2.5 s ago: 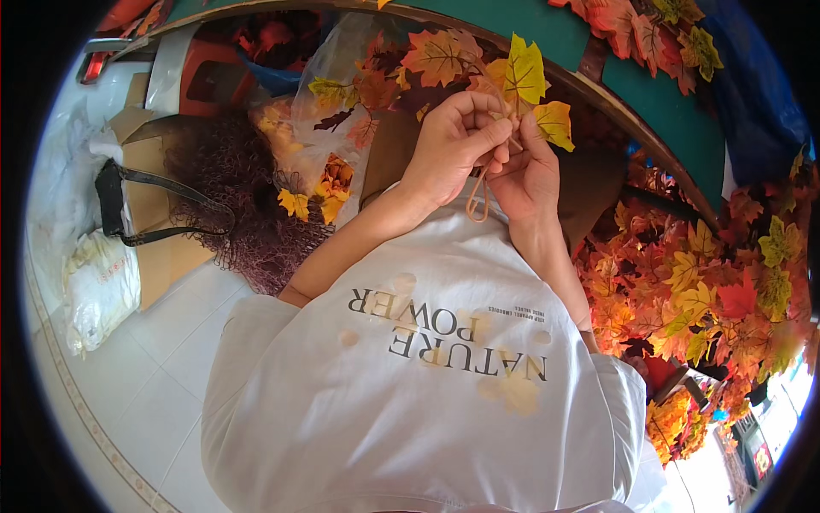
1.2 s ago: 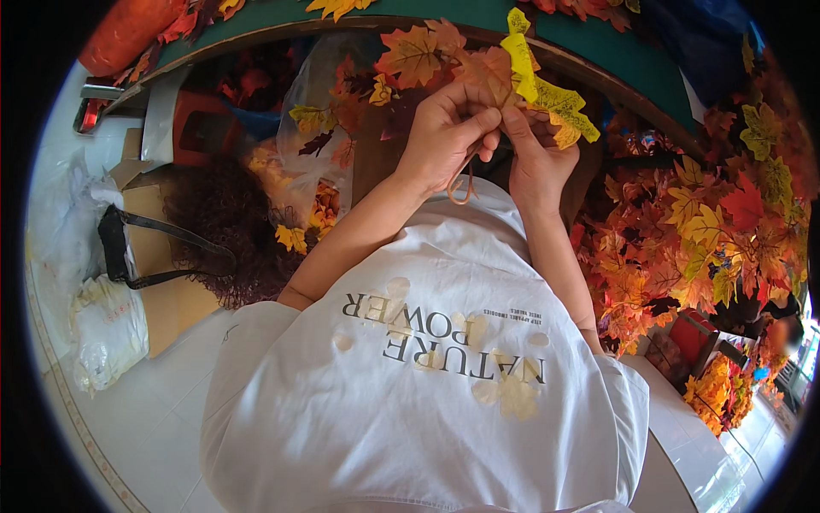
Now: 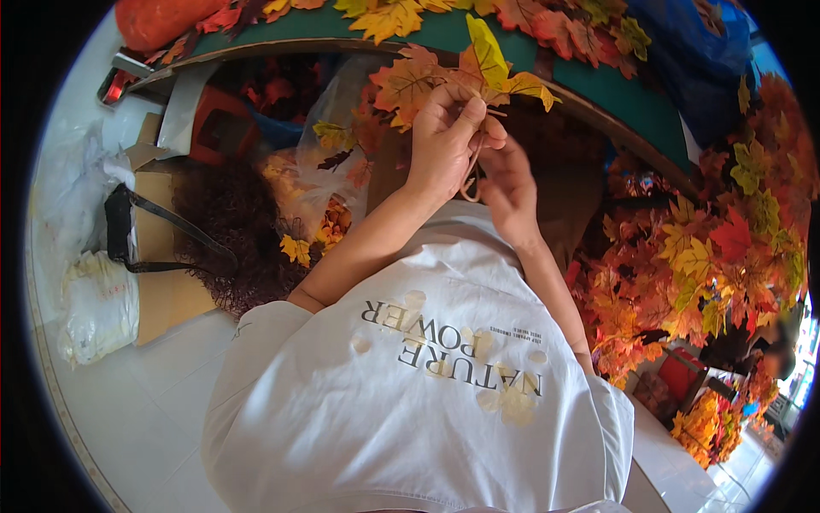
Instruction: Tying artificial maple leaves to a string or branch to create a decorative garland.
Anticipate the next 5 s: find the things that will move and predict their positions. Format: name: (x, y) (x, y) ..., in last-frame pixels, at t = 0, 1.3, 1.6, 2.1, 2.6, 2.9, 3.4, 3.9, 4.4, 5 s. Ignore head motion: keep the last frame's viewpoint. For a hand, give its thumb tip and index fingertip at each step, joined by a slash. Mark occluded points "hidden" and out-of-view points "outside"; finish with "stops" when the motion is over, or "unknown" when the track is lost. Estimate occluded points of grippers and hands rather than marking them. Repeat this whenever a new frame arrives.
maple leaf garland on brown string: (442, 87) (395, 74) (406, 75) (379, 82) (380, 72) (382, 69) (387, 74) (395, 76) (395, 80) (406, 80)
large yellow maple leaf sprig: hidden hidden hidden outside outside outside outside (488, 52) (477, 57) (476, 71)
left hand: (481, 100)/(478, 99) (438, 79)/(435, 74) (466, 104)/(479, 100) (439, 97)/(440, 90) (426, 91)/(431, 86) (432, 88)/(439, 74) (443, 93)/(447, 77) (467, 103)/(463, 77) (469, 109)/(466, 83) (468, 109)/(465, 88)
right hand: (486, 164)/(494, 128) (483, 145)/(475, 123) (525, 151)/(500, 131) outside outside outside outside (487, 89)/(485, 86) (486, 96)/(479, 93) (479, 103)/(484, 102)

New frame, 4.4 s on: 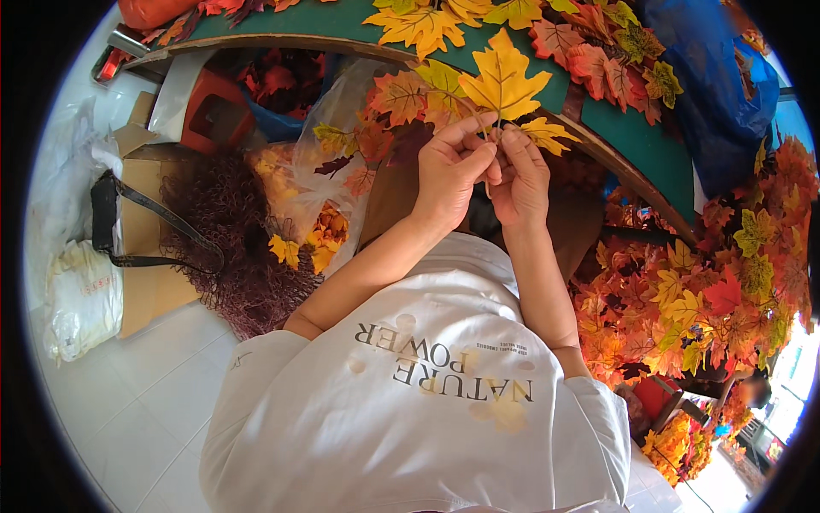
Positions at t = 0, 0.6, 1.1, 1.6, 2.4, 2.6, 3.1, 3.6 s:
maple leaf garland on brown string: (416, 103) (428, 103) (461, 106) (463, 110) (475, 119) (465, 108) (474, 109) (451, 112)
large yellow maple leaf sprig: (512, 92) (509, 108) (525, 131) (510, 160) (494, 100) (479, 91) (499, 86) (481, 84)
orange-pink maple leaf sprig: hidden hidden hidden hidden hidden hidden (626, 64) (579, 129)
left hand: (494, 147)/(493, 116) (492, 146)/(491, 120) (499, 165)/(507, 139) (488, 169)/(505, 151) (491, 158)/(496, 153) (489, 150)/(494, 142) (490, 153)/(499, 138) (504, 151)/(505, 126)
right hand: (512, 133)/(504, 128) (504, 140)/(509, 139) (518, 155)/(518, 154) (500, 173)/(507, 159) (492, 182)/(504, 177) (631, 104)/(629, 97) (647, 53)/(647, 49) (557, 131)/(557, 120)

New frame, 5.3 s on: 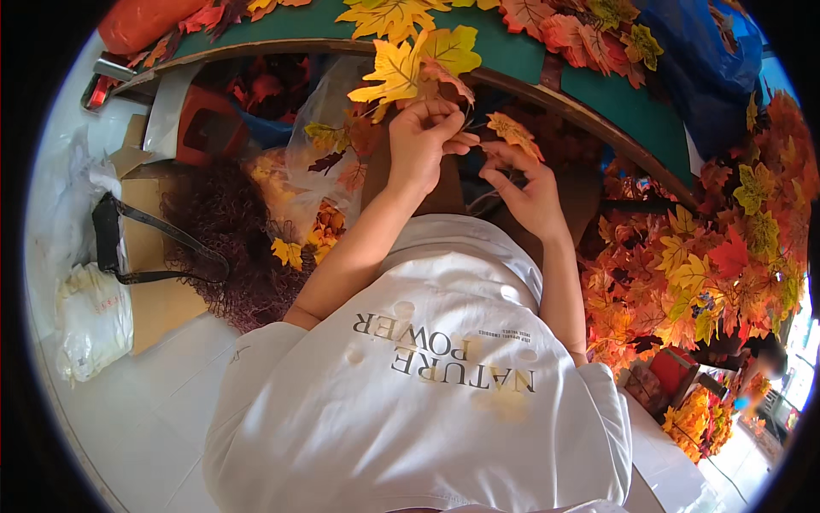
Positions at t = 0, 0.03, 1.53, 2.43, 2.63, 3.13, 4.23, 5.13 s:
maple leaf garland on brown string: (413, 90) (410, 89) (452, 122) (453, 108) (443, 105) (437, 104) (439, 105) (446, 112)
large yellow maple leaf sprig: (392, 73) (389, 71) (435, 102) (431, 90) (423, 87) (416, 87) (417, 88) (422, 94)
orange-pink maple leaf sprig: (487, 113) (485, 111) (484, 148) (489, 132) (481, 127) (468, 125) (463, 134) (470, 141)
left hand: (460, 114)/(458, 115) (455, 110)/(454, 112) (476, 162)/(491, 153) (470, 144)/(482, 137) (463, 140)/(475, 132) (450, 138)/(462, 130) (444, 144)/(454, 138) (453, 151)/(463, 145)
right hand: (494, 161)/(489, 145) (495, 161)/(491, 145) (597, 5)/(600, 2) outside outside outside outside outside

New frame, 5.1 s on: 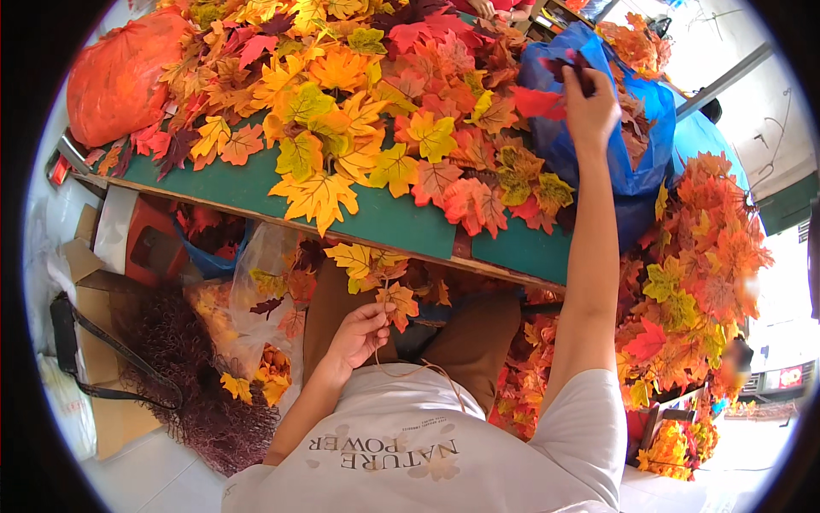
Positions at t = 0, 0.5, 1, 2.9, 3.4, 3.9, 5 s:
maple leaf garland on brown string: (374, 276) (386, 278) (391, 287) (378, 296) (375, 293) (376, 284) (378, 279)
large yellow maple leaf sprig: (352, 259) (366, 260) (370, 268) (358, 285) (357, 282) (357, 275) (364, 268)
orange-pink maple leaf sprig: (397, 301) (410, 299) (417, 307) hidden hidden hidden hidden
red and dark purple leaf sprig: (548, 92) (525, 216) (528, 229) (425, 275) (423, 277) (428, 278) (428, 288)
red and dark maroon leaf sprig: (561, 87) (565, 255) (524, 255) stops
left hand: (383, 313)/(391, 305) (394, 311)/(403, 303) (400, 318)/(411, 308) (427, 328)/(423, 296) (426, 326)/(421, 296) (425, 327)/(424, 296) (415, 324)/(419, 301)
right hand: (566, 71)/(576, 75) (550, 218)/(554, 200) (602, 233)/(610, 226) (444, 313)/(432, 309) (436, 315)/(428, 314) (434, 317)/(429, 321) (427, 317)/(424, 318)

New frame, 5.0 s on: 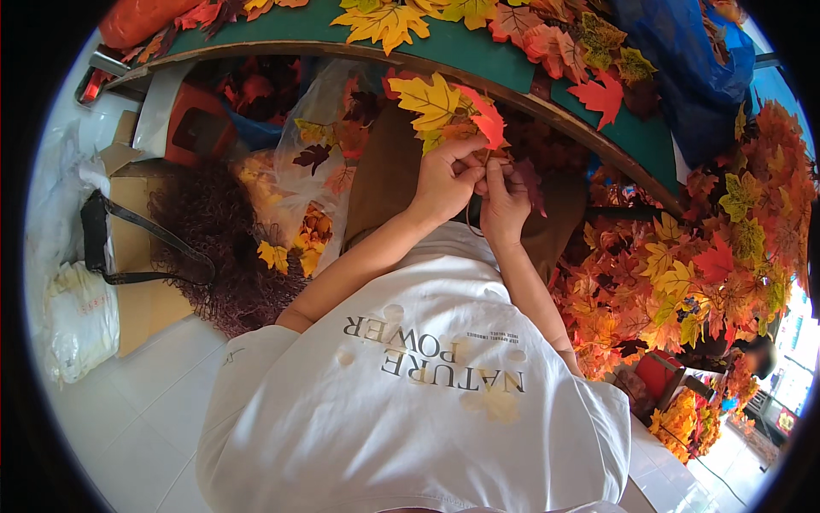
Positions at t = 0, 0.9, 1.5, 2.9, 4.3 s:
large yellow maple leaf sprig: (428, 100) (399, 109) hidden hidden hidden
red and dark purple leaf sprig: (497, 135) (460, 110) (439, 101) (411, 123) (418, 124)
green and yellow maple leaf sprig: (471, 9) (471, 9) (471, 9) (471, 9) outside
left hand: (479, 168)/(486, 143) (465, 137)/(465, 127) (468, 144)/(469, 138) (451, 152)/(462, 138) (460, 157)/(471, 147)
right hand: (493, 161)/(490, 162) (485, 172)/(484, 157) (465, 208)/(460, 186) (597, 51)/(606, 41) outside

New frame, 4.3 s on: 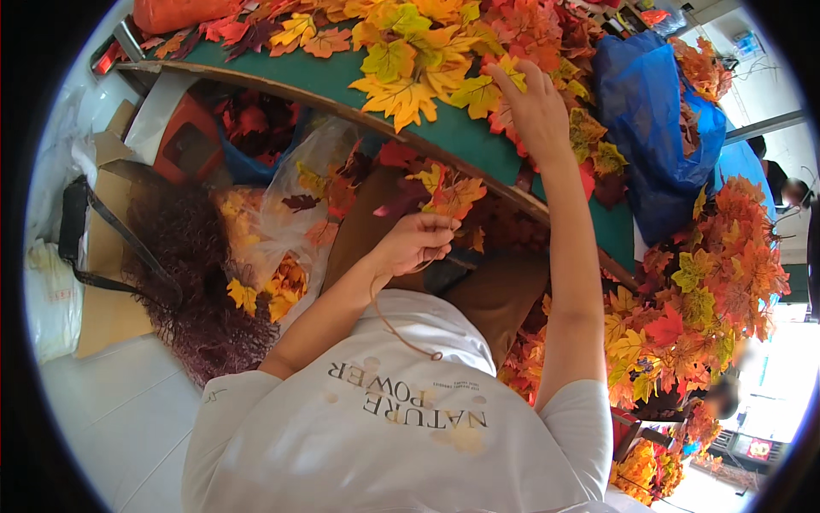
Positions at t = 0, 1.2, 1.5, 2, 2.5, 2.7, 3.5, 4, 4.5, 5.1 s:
maple leaf garland on brown string: (433, 192) (436, 188) (435, 188) (446, 185) (444, 185) (444, 187) (430, 191) (414, 187) (405, 185) (389, 174)
red and dark purple leaf sprig: (410, 196) (430, 190) (430, 191) (429, 190) (418, 186) (423, 187) hidden hidden hidden hidden
green and yellow maple leaf sprig: (493, 85) (495, 194) (494, 194) (534, 185) (480, 75) (484, 77) (484, 77) hidden hidden hidden
left hand: (446, 234)/(456, 225) (471, 238)/(478, 206) (470, 242)/(476, 210) (470, 238)/(475, 207) (458, 230)/(464, 208) (455, 230)/(462, 217) (428, 230)/(431, 229) (410, 221)/(415, 219) (396, 215)/(404, 212) (380, 208)/(388, 205)
right hand: (519, 90)/(509, 70) (489, 223)/(480, 222) (487, 225)/(477, 224) (520, 212)/(515, 210) (499, 103)/(494, 96) (585, 126)/(580, 120) (518, 48)/(516, 35) (388, 70)/(378, 40) (335, 12)/outside outside

